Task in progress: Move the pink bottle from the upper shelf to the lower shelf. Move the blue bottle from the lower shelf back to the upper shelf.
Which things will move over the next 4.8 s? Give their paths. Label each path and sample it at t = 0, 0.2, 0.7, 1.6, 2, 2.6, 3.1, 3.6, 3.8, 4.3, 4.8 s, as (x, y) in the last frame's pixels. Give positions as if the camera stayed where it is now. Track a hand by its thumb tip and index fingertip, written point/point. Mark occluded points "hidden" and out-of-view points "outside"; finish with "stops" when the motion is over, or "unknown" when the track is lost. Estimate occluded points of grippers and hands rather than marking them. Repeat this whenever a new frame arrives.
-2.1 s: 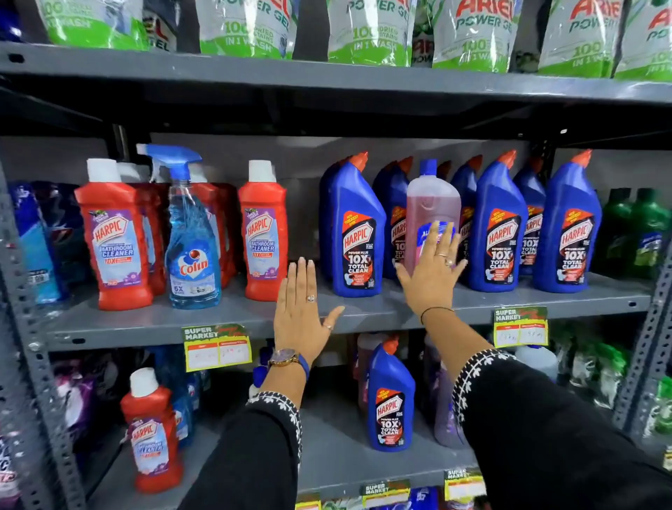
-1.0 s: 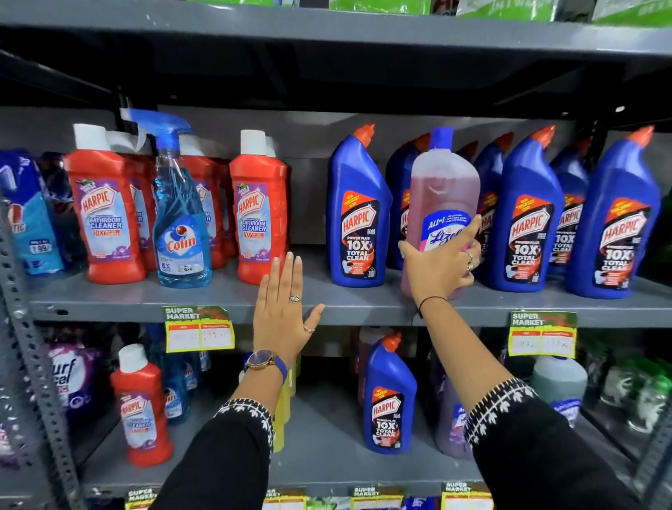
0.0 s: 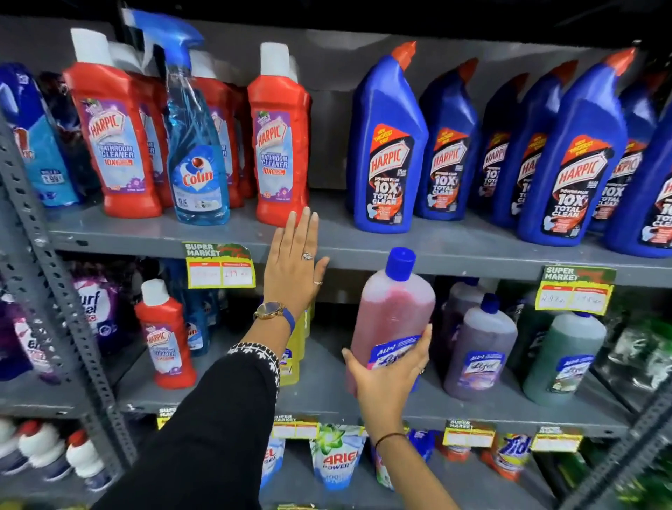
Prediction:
pink Lizol bottle: (391, 321) (373, 334) (353, 332) (343, 333) (343, 335) (342, 340) stops
blue Harpic toilet cleaner bottle: (406, 339) (406, 339) (406, 339) (406, 339) (406, 339) (404, 333) (399, 340) (411, 332) (422, 321) (488, 205) (507, 133)
right hand: (343, 351)/(424, 323) (333, 364)/(404, 335) (323, 359)/(380, 335) (315, 359)/(367, 341) (324, 371)/(368, 342) (377, 294)/(420, 291) (384, 307)/(410, 312) (392, 300)/(422, 301) (402, 285)/(438, 286) (473, 119)/(518, 132) (491, 37)/(537, 39)

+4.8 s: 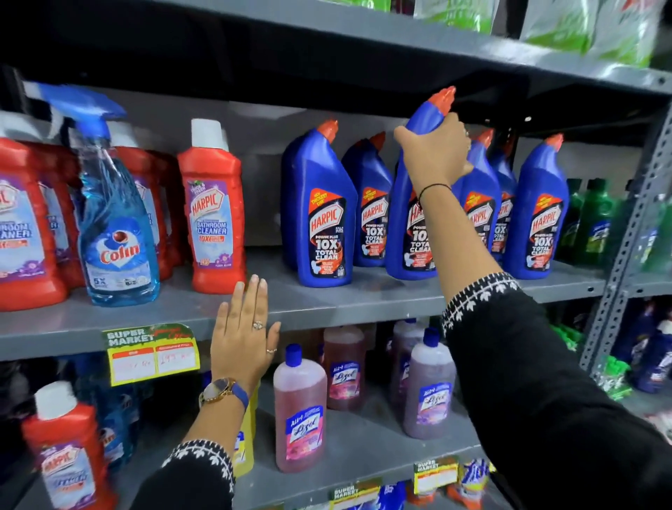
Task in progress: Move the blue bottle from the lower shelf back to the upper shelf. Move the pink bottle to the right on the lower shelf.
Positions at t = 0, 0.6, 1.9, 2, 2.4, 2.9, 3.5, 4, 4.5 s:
pink Lizol bottle: (300, 410) (300, 410) (300, 410) (300, 410) (295, 405) (327, 391) (357, 389) stops
blue Harpic toilet cleaner bottle: (422, 195) (404, 210) stops
left hand: (273, 310)/(256, 273) (272, 314)/(257, 277) (271, 313)/(258, 278) (272, 314)/(259, 278) (271, 314)/(258, 279) (272, 315)/(259, 280) (271, 313)/(258, 279) (268, 314)/(254, 279) (210, 313)/(187, 268)
right hand: (399, 124)/(430, 126) (379, 159)/(411, 154) (400, 264)/(450, 253) (378, 315)/(412, 304) (262, 393)/(313, 352) (303, 376)/(341, 348) (333, 373)/(368, 349) (333, 376)/(368, 349) (340, 394)/(370, 354)

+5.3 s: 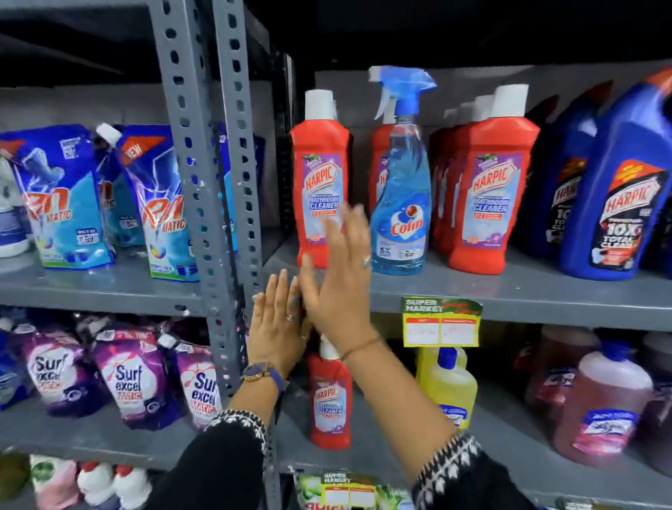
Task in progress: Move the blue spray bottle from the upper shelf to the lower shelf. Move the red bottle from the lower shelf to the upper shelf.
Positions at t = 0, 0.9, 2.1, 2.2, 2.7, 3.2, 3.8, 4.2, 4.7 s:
blue Colin spray bottle: (402, 184) (369, 175) (344, 398) (350, 389) (341, 381) (269, 387) stops
red Harpic bathroom cleaner bottle: (331, 395) (331, 395) (331, 395) (331, 395) (331, 395) (329, 389) (330, 394) (333, 390) (341, 274)
left hand: (303, 305)/(289, 272) (303, 309)/(287, 273) (300, 311)/(290, 277) (299, 311)/(290, 276) (299, 312)/(290, 277) (299, 311)/(290, 277) (295, 314)/(291, 278) (293, 317)/(291, 277) (299, 316)/(291, 279)
right hand: (310, 251)/(327, 210) (340, 208)/(414, 179) (352, 415)/(400, 391) (357, 405)/(402, 386) (358, 397)/(416, 387) (303, 407)/(346, 386) (302, 404)/(340, 393) (297, 405)/(349, 374) (298, 312)/(345, 264)

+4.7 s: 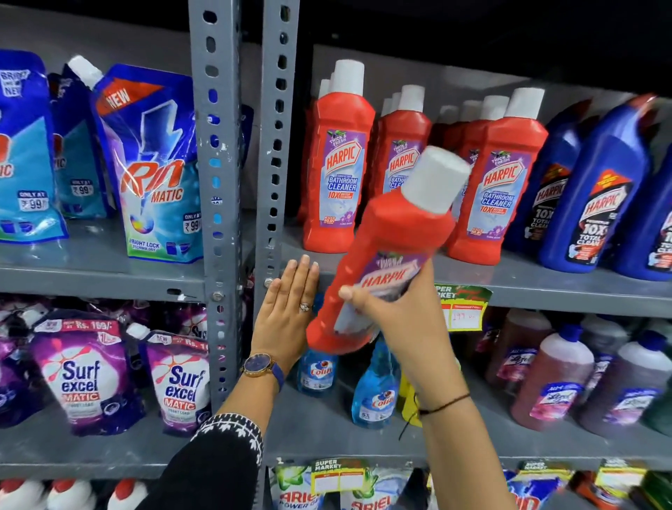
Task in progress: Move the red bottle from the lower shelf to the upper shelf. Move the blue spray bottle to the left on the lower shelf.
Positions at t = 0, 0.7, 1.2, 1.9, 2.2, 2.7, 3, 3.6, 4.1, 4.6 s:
blue Colin spray bottle: (378, 387) (378, 387) (378, 387) (378, 387) (378, 387) (378, 387) (366, 371) (332, 363) (317, 373) (325, 372)
red Harpic bathroom cleaner bottle: (384, 258) (410, 170) (395, 173) (419, 164) (415, 170) stops
right hand: (338, 295)/(383, 248) (371, 184)/(419, 173) (362, 187)/(407, 177) (376, 229)/(447, 194) (372, 233)/(440, 196) (339, 347)/(351, 329) (356, 349)/(405, 338) (326, 363)/(355, 341) (304, 375)/(334, 358) (307, 386)/(348, 354)

